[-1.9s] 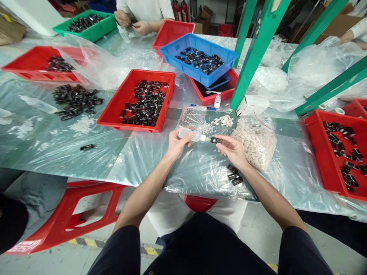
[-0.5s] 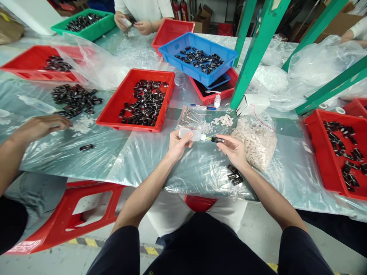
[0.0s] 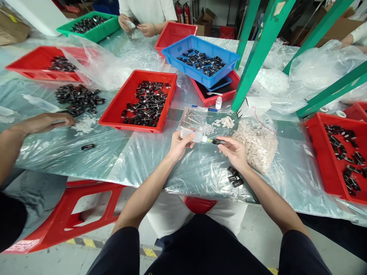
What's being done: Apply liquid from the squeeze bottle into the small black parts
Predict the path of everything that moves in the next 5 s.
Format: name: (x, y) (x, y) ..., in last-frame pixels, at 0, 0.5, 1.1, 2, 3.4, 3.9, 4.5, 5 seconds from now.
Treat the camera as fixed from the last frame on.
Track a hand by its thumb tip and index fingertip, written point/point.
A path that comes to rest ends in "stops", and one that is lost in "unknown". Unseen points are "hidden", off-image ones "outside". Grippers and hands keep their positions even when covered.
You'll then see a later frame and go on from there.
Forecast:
translucent squeeze bottle with yellow nozzle: (193, 136) (195, 129) (203, 141) stops
small black plastic part: (218, 141) (221, 139) (222, 139) (212, 148) (209, 155) (165, 161) (80, 152) (84, 149)
left hand: (196, 133)/(197, 135) (195, 132)/(196, 129) (207, 151)/(209, 133) (202, 147)/(202, 149) (208, 159)/(205, 155) (163, 163)/(167, 164) (78, 150)/(76, 149) (129, 153)/(128, 149)
right hand: (218, 145)/(215, 138) (220, 142)/(219, 135) (219, 143)/(219, 136) (210, 153)/(209, 147) (208, 158)/(204, 153) (209, 157)/(206, 151) (211, 153)/(209, 148) (218, 166)/(220, 165)

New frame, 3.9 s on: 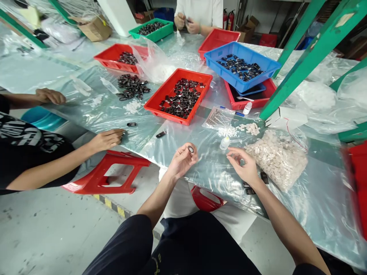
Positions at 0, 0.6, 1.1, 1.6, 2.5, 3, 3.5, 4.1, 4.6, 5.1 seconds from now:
translucent squeeze bottle with yellow nozzle: (225, 144) (225, 144) (225, 144) (225, 144) (225, 144) (225, 144) (225, 129) (222, 134) (217, 133) (216, 133)
small black plastic part: (190, 149) (127, 126) (130, 125) (133, 124) stops
small black plastic part: (161, 134) (161, 134) (159, 134) (203, 153) (231, 156) (236, 147) (240, 144) (241, 142) (239, 143) (238, 144)
left hand: (190, 149)/(191, 152) (127, 125)/(125, 124) (160, 136)/(160, 133) (205, 157)/(209, 152) (224, 155)/(222, 154) (219, 158)/(220, 159) (231, 135)/(227, 128) (223, 130)/(220, 132) stops
right hand: (229, 157)/(227, 151) (232, 154)/(230, 149) (236, 168)/(237, 168) (227, 164)/(225, 160) (227, 158)/(225, 156) (235, 150)/(234, 149) (241, 147)/(237, 144) (241, 147)/(240, 145) (240, 148)/(238, 145) (240, 147)/(236, 145)

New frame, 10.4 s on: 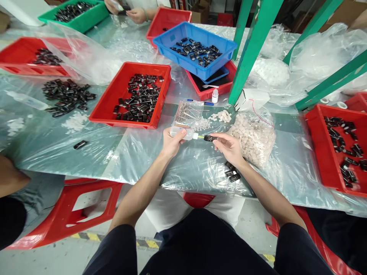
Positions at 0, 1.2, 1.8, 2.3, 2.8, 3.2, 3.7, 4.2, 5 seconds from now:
translucent squeeze bottle with yellow nozzle: (184, 134) (184, 134) (183, 132) (190, 135) (189, 143) (189, 142) (189, 142) hidden hidden
small black plastic part: (210, 138) (209, 139) (212, 136) (212, 136) (211, 138) (210, 139) (209, 141) (206, 146) (206, 146)
left hand: (187, 129)/(188, 131) (188, 130)/(188, 133) (183, 126)/(187, 129) (197, 139)/(192, 131) (190, 148)/(184, 135) (195, 158)/(197, 157) (200, 149)/(199, 149) stops
right hand: (213, 141)/(208, 137) (214, 140)/(208, 136) (215, 138)/(211, 134) (214, 139)/(213, 136) (213, 141)/(212, 138) (212, 141)/(212, 138) (211, 144)/(210, 140) (209, 147)/(207, 143) (208, 148)/(207, 144)

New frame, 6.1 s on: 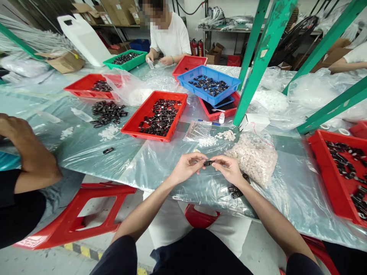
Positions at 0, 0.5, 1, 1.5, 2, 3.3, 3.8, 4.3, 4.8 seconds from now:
small black plastic part: (209, 163) (210, 161) (211, 159) (211, 158) (210, 159) (104, 152) (109, 151) stops
small black plastic part: hidden hidden hidden hidden hidden hidden hidden (231, 182) (225, 176)
thin metal pick: hidden hidden hidden hidden hidden hidden hidden (173, 150) (190, 161)
left hand: (208, 161)/(208, 161) (208, 161)/(207, 161) (206, 160)/(203, 160) (207, 160)/(205, 160) (208, 159)/(205, 160) (102, 154)/(100, 158) (131, 121)/(129, 126) (178, 153)/(179, 150) (193, 163)/(194, 161)
right hand: (210, 164)/(208, 162) (212, 162)/(210, 160) (213, 160)/(211, 158) (214, 160)/(212, 157) (213, 161)/(211, 158) (215, 155)/(214, 156) (216, 156)/(215, 157) (228, 177)/(228, 177) (223, 179)/(228, 178)

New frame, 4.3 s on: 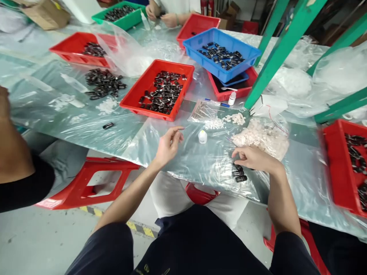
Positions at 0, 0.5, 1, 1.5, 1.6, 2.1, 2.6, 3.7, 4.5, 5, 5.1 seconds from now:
translucent squeeze bottle with yellow nozzle: (202, 137) (202, 137) (202, 137) (202, 137) (202, 137) (202, 137) (203, 137) (208, 127) stops
small black plastic part: (237, 167) (232, 160) (220, 148) (220, 148) (220, 149) (221, 145) (226, 137) stops
thin metal pick: (179, 129) (197, 142) (209, 151) (207, 149) (208, 150) hidden hidden hidden hidden hidden hidden
left hand: (184, 133)/(184, 130) (200, 144)/(201, 142) (215, 152)/(213, 150) (212, 151)/(211, 149) (214, 152)/(213, 149) (211, 155)/(209, 155) (204, 142)/(198, 129) (207, 119)/(209, 125) (207, 121)/(204, 125) (208, 124)/(206, 125) (208, 124)/(206, 125)
right hand: (235, 162)/(234, 162) (230, 163)/(234, 163) (218, 153)/(217, 151) (217, 149)/(215, 149) (217, 150)/(214, 150) (217, 147)/(215, 146) (225, 139)/(223, 138) (229, 135)/(227, 135) (228, 136)/(223, 133) stops

